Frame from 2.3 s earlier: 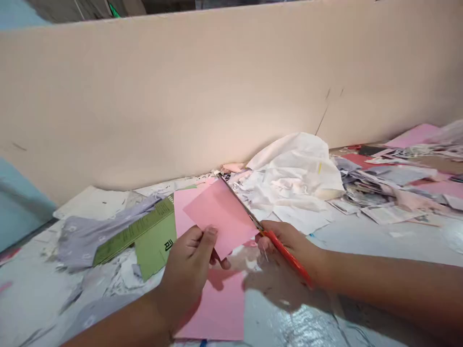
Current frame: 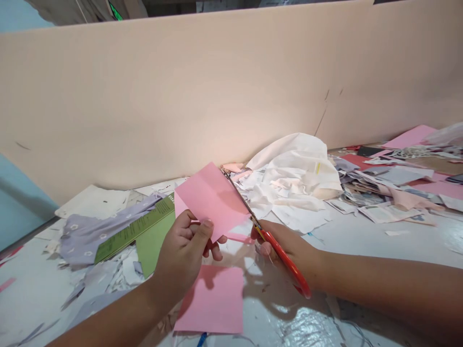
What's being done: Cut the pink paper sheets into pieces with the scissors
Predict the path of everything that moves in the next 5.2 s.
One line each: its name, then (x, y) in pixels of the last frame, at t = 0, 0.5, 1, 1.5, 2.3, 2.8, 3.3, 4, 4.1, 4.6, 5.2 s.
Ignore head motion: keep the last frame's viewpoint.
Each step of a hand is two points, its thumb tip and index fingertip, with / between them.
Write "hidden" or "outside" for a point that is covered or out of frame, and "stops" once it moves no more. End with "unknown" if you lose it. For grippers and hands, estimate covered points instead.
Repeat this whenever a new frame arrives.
red and yellow scissors: (258, 227) (258, 226) (258, 226) (259, 226) (258, 226) (258, 227) (259, 228) (264, 216) (265, 213) (261, 209) (261, 203)
small pink paper rectangle: (213, 200) (213, 202) (211, 201) (212, 203) (211, 201) (210, 202) (210, 203) (209, 204) (204, 196) (214, 214) (212, 226)
left hand: (211, 218)/(210, 226) (211, 218)/(209, 226) (210, 220)/(208, 225) (209, 219)/(209, 226) (208, 219)/(207, 224) (209, 219)/(208, 224) (208, 218)/(207, 222) (204, 217)/(205, 225) (203, 214)/(206, 223) (203, 220)/(208, 208) (199, 212)/(198, 210)
right hand: (258, 250)/(260, 249) (258, 247)/(261, 250) (256, 244)/(264, 249) (255, 241)/(265, 250) (256, 248)/(259, 248) (258, 247)/(260, 248) (255, 245)/(267, 251) (260, 228)/(269, 243) (263, 217)/(266, 234) (258, 233)/(258, 229) (265, 216)/(270, 216)

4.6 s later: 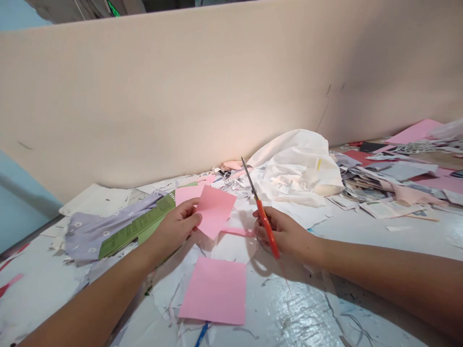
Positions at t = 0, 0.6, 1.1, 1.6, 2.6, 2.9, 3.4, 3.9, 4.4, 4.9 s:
small pink paper rectangle: (214, 211) (212, 222) (221, 228) (233, 234) (233, 218) (228, 212) (237, 214) (246, 192) (250, 188) (247, 193)
pink paper square: (215, 291) (215, 291) (215, 291) (215, 291) (215, 291) (215, 291) (215, 291) (207, 308) (202, 211) (194, 196)
larger pink paper sheet: (190, 196) (190, 196) (190, 196) (190, 196) (190, 196) (190, 196) (190, 196) (190, 196) (190, 196) (189, 184)
left hand: (202, 216)/(208, 205) (199, 209)/(198, 207) (202, 213)/(200, 214) (209, 225)/(206, 231) (216, 221)/(210, 224) (212, 218)/(206, 221) (216, 223)/(215, 226) (193, 297)/(211, 293) (197, 209)/(196, 206) (188, 212)/(190, 202)
right hand: (257, 229)/(257, 225) (265, 213)/(270, 212) (263, 217)/(260, 203) (253, 231)/(249, 213) (258, 217)/(255, 215) (264, 225)/(260, 229) (255, 214)/(263, 222) (262, 202)/(268, 202) (265, 200)/(270, 200) (263, 204)/(268, 202)

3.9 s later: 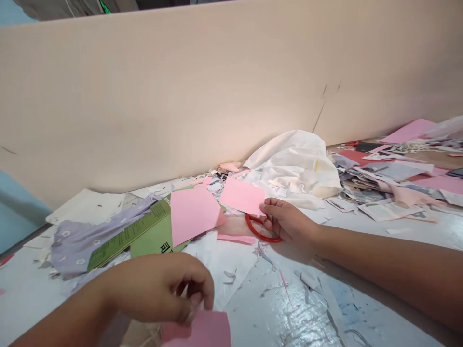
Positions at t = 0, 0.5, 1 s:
pink paper square: (201, 330) (197, 218) (189, 201)
larger pink paper sheet: (194, 212) (194, 212) (183, 190)
left hand: (186, 316)/(206, 310) (191, 216)/(191, 212) (183, 218)/(185, 207)

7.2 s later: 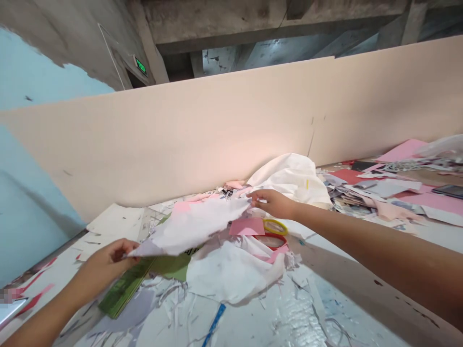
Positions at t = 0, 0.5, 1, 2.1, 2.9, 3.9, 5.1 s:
red and yellow scissors: (269, 233) (269, 233) (265, 241) (271, 225) (231, 253) (200, 288) (182, 336)
lilac floral fabric: (194, 226) (198, 231) (192, 241) (192, 241) (192, 241) (193, 236) (194, 240)
white cloth scrap: (234, 269) (234, 269) (234, 269) (234, 269) (242, 284) hidden (222, 294)
left hand: (138, 253)/(128, 259) (175, 290)/(186, 268) (174, 284)/(182, 272) (172, 277)/(183, 272) (226, 289)/(231, 299) (176, 274)/(184, 277) (176, 279)/(180, 281)
right hand: (256, 203)/(255, 208) (265, 227)/(271, 227) (264, 234)/(264, 225) (275, 235)/(276, 230) (234, 244)/(239, 253) (209, 248)/(220, 283) (193, 279)/(192, 337)

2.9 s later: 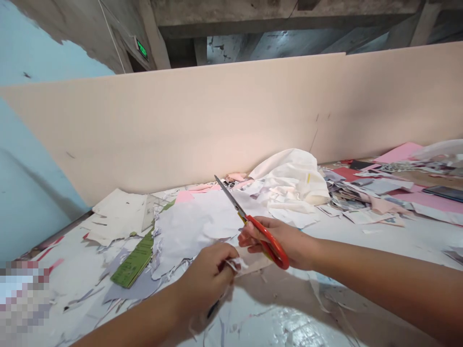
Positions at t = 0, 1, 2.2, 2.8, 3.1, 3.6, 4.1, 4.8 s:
red and yellow scissors: (250, 224) (224, 249) (204, 291) (203, 293) (205, 294) (202, 293) (198, 285) (194, 275)
left hand: (234, 263)/(239, 272) (186, 251)/(193, 254) (187, 255)/(189, 257) (188, 258)/(187, 264) (189, 257)/(189, 261) (189, 259)/(187, 264) (188, 257)/(189, 261) (186, 257)/(186, 265)
right hand: (244, 223)/(248, 232) (222, 225)/(231, 257) (205, 254)/(205, 301) (203, 260)/(203, 293) (201, 265)/(202, 295) (207, 256)/(200, 302) (207, 243)/(200, 293) (201, 239)/(192, 278)

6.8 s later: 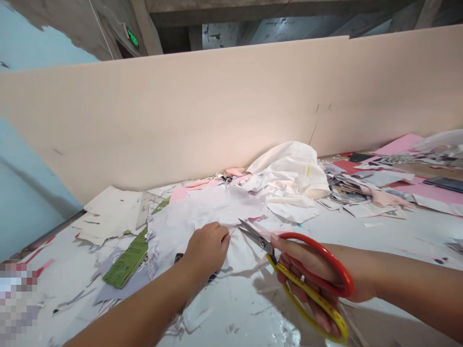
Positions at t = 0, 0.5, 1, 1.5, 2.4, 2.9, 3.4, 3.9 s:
red and yellow scissors: (281, 258) (272, 258) (263, 258) (251, 258) (250, 261) (255, 257) (259, 255) (248, 244)
left hand: (226, 233)/(226, 242) (226, 230)/(227, 237) (228, 238)/(227, 241) (225, 244)/(226, 244) (223, 244)/(227, 244) (234, 235)/(230, 234) (228, 232)/(229, 234) (227, 235)/(227, 238)
right hand: (269, 232)/(294, 294) (261, 230)/(278, 285) (256, 233)/(264, 277) (245, 230)/(249, 272) (243, 243)/(250, 271) (248, 235)/(252, 264) (254, 221)/(255, 271) (242, 213)/(243, 253)

